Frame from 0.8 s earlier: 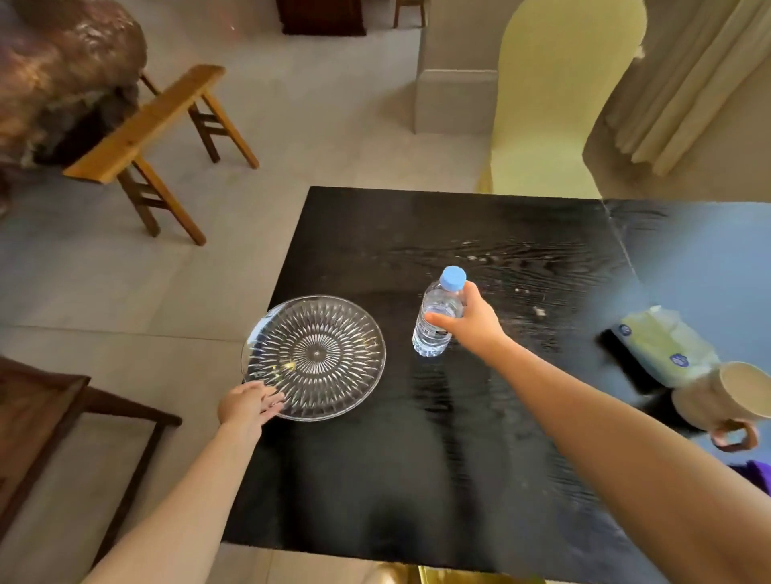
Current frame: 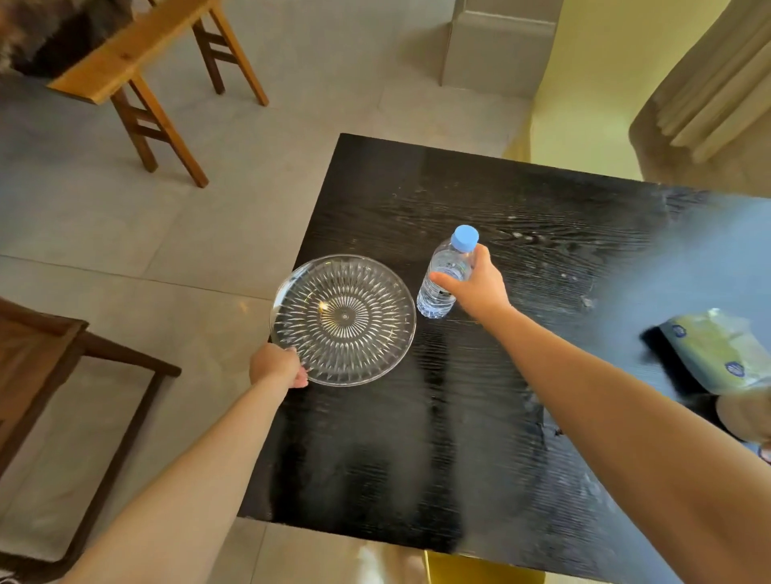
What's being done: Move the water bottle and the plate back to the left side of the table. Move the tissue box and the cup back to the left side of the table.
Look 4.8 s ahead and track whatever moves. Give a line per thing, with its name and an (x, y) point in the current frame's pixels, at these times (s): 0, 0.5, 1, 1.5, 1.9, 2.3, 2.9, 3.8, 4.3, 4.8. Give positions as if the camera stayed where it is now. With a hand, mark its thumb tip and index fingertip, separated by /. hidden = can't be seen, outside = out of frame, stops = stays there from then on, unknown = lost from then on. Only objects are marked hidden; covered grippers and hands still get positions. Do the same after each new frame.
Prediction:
pale green tissue pack: (717, 350) (717, 350) (717, 350) (717, 350) (717, 350) (721, 345) (702, 343) (658, 351) (526, 370) (425, 393)
beige cup with handle: (748, 414) (748, 414) (748, 414) (748, 414) (748, 414) (753, 402) (762, 404) (745, 391) (593, 334) (461, 341)
left hand: (290, 350)/(297, 366) (300, 347)/(297, 374) (418, 336)/(402, 336) (628, 376)/(606, 370) (752, 399)/(713, 389) (721, 368)/(731, 349) (695, 370)/(708, 364) (671, 362)/(668, 352) (531, 386)/(526, 376) (427, 414)/(427, 403)
right hand: (433, 272)/(464, 247) (436, 277)/(475, 251) (518, 347)/(526, 328) (728, 431)/(745, 453) outside outside outside outside (636, 362)/(630, 380) (498, 356)/(506, 371)

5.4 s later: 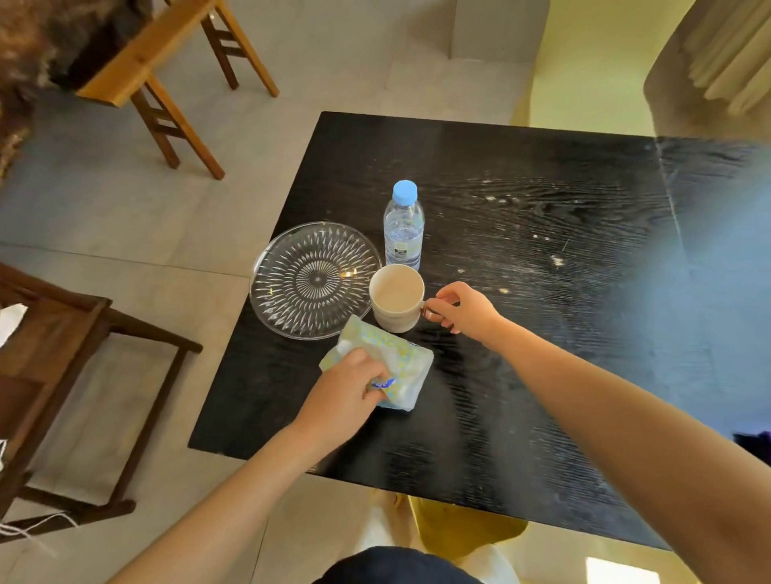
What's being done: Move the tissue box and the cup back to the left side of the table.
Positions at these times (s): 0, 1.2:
pale green tissue pack: (378, 365) (497, 316)
left hand: (381, 383)/(385, 375) (482, 344)/(489, 339)
right hand: (428, 301)/(437, 307) (515, 321)/(512, 319)

